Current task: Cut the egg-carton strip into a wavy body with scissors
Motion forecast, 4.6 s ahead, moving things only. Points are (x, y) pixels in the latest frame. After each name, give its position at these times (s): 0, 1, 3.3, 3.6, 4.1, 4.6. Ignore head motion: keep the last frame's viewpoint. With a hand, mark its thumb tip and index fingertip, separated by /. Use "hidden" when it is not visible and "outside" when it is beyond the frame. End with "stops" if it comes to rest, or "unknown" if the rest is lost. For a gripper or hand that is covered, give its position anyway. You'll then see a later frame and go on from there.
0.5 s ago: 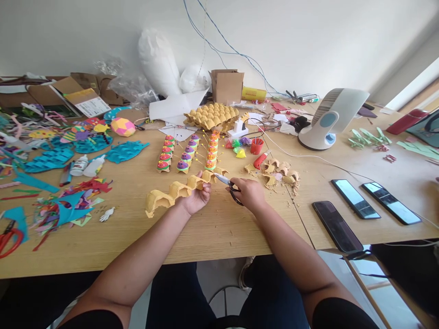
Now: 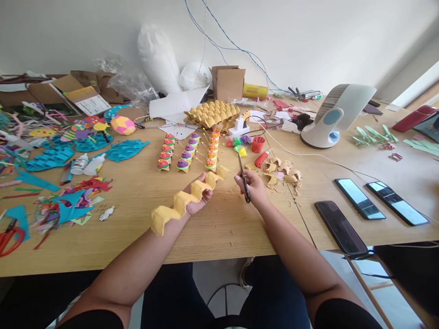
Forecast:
yellow egg-carton strip: (189, 195) (221, 209) (186, 211) (198, 193) (203, 179) (191, 178)
black-handled scissors: (244, 180) (246, 179) (236, 185) (248, 177) stops
left hand: (206, 174)/(211, 176) (218, 186)/(221, 175) unknown
right hand: (234, 176)/(237, 180) (233, 181)/(237, 175) (229, 187)/(229, 182) (240, 178)/(240, 172) (244, 174)/(247, 170) (237, 174)/(242, 171)

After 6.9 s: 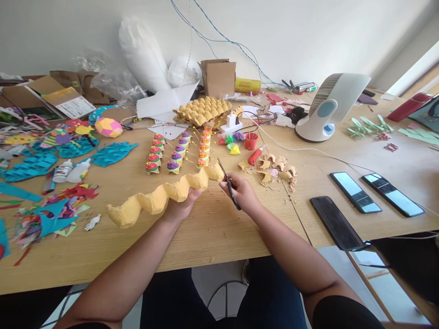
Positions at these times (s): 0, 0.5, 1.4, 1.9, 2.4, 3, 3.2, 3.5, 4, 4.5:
yellow egg-carton strip: (172, 188) (172, 191) (168, 181) (169, 182) (168, 181) (168, 178) (168, 177) (173, 179) (185, 170) (167, 175)
black-handled scissors: (229, 185) (231, 184) (230, 183) (229, 185) (231, 184) (229, 186) (228, 186) (236, 176) (235, 176) (221, 187)
right hand: (219, 183)/(222, 184) (220, 182)/(221, 183) (219, 184)/(224, 185) (217, 187)/(222, 185) (218, 185)/(223, 185) (217, 188)/(223, 188) (216, 190)/(224, 190) (226, 176)/(226, 176) (221, 186)/(225, 178) (213, 194)/(218, 186)

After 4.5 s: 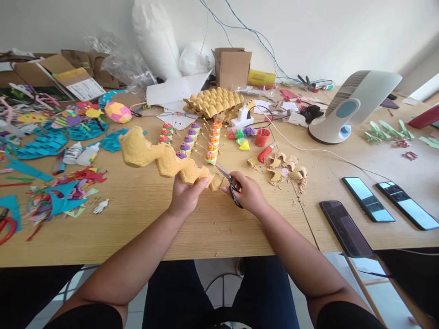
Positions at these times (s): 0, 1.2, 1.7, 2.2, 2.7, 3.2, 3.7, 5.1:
yellow egg-carton strip: (178, 166) (172, 168) (179, 164) (181, 162) (179, 170) (176, 173) (183, 164) (202, 175)
black-handled scissors: (230, 183) (230, 185) (239, 181) (229, 187) (227, 193) (227, 192) (244, 180) (226, 190)
left hand: (209, 179)/(197, 168) (206, 175)/(195, 165) (208, 178)/(198, 170) (209, 179)/(202, 171) (212, 181)/(204, 175) (212, 182)/(202, 175) (212, 179)/(203, 171) (194, 161)/(204, 164)
right hand: (222, 189)/(226, 182) (222, 188)/(227, 183) (226, 182)/(230, 181) (220, 192)/(224, 189) (218, 196)/(222, 189) (217, 196)/(220, 189) (232, 177)/(236, 177) (222, 195)/(223, 187)

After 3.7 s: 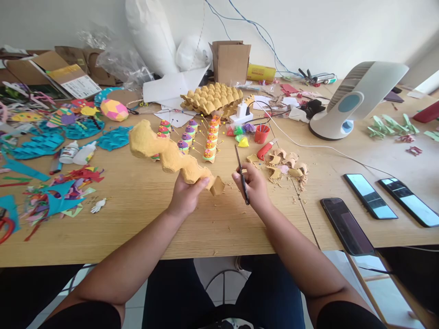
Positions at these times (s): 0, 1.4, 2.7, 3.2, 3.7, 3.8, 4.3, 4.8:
yellow egg-carton strip: (178, 162) (199, 173) (199, 174) (202, 176) (213, 180) (218, 184) (216, 196) (210, 192)
black-handled scissors: (242, 177) (224, 189) (221, 191) (230, 183) (245, 170) (247, 170) (242, 176) (238, 177)
left hand: (209, 177)/(200, 169) (191, 159)/(200, 162) (197, 161)/(199, 170) (195, 164)/(205, 171) (205, 172)/(214, 179) (211, 178)/(220, 182) (208, 174)/(219, 169) (204, 173)/(211, 164)
right hand: (229, 175)/(235, 175) (220, 193)/(221, 185) (215, 196)/(219, 189) (220, 186)/(226, 183) (231, 174)/(237, 167) (232, 174)/(239, 166) (225, 182)/(233, 174) (224, 181)/(230, 171)

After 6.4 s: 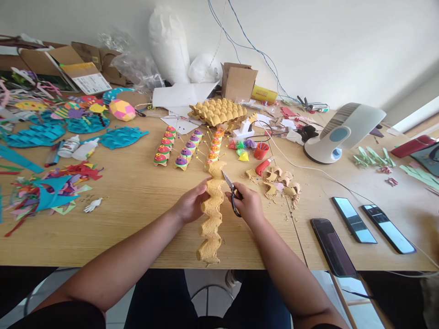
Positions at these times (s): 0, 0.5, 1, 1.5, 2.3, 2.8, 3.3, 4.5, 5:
yellow egg-carton strip: (212, 209) (210, 207) (192, 203) (189, 208) (186, 203) (185, 205) (185, 205) (187, 206) (199, 207)
black-handled scissors: (233, 190) (238, 189) (237, 185) (241, 184) (246, 189) (244, 190) (244, 190) (243, 194) (244, 190)
left hand: (208, 186)/(217, 180) (207, 185)/(216, 179) (201, 180)/(207, 179) (199, 180)/(208, 180) (202, 175)/(206, 186) (202, 176)/(205, 187) (203, 177)/(208, 184) (204, 181)/(212, 184) (208, 183)/(216, 178)
right hand: (225, 193)/(229, 188) (228, 190)/(231, 190) (230, 189)/(235, 182) (237, 188)/(239, 179) (243, 191)/(246, 182) (243, 192)/(244, 185) (244, 192)/(243, 186) (241, 196)/(242, 190) (242, 192)/(243, 186)

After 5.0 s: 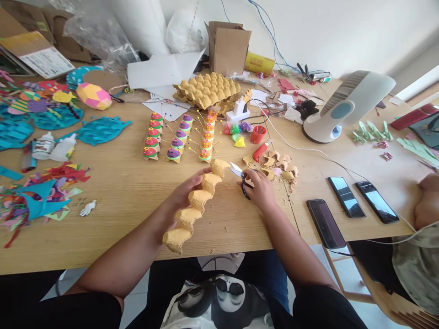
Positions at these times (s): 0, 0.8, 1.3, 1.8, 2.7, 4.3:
yellow egg-carton strip: (198, 202) (206, 207) (228, 179) (196, 174) (198, 171) (187, 181)
black-handled scissors: (242, 178) (250, 172) (283, 168) (248, 178) (247, 177) (243, 175)
left hand: (204, 177)/(212, 170) (213, 194)/(225, 175) (201, 178)/(212, 177) (199, 181)/(207, 170) (199, 176)/(204, 169) (212, 185)/(212, 178)
right hand: (240, 181)/(241, 175) (241, 177)/(243, 168) (274, 167)/(282, 159) (238, 187)/(239, 175) (234, 187)/(238, 176) (232, 178)/(238, 169)

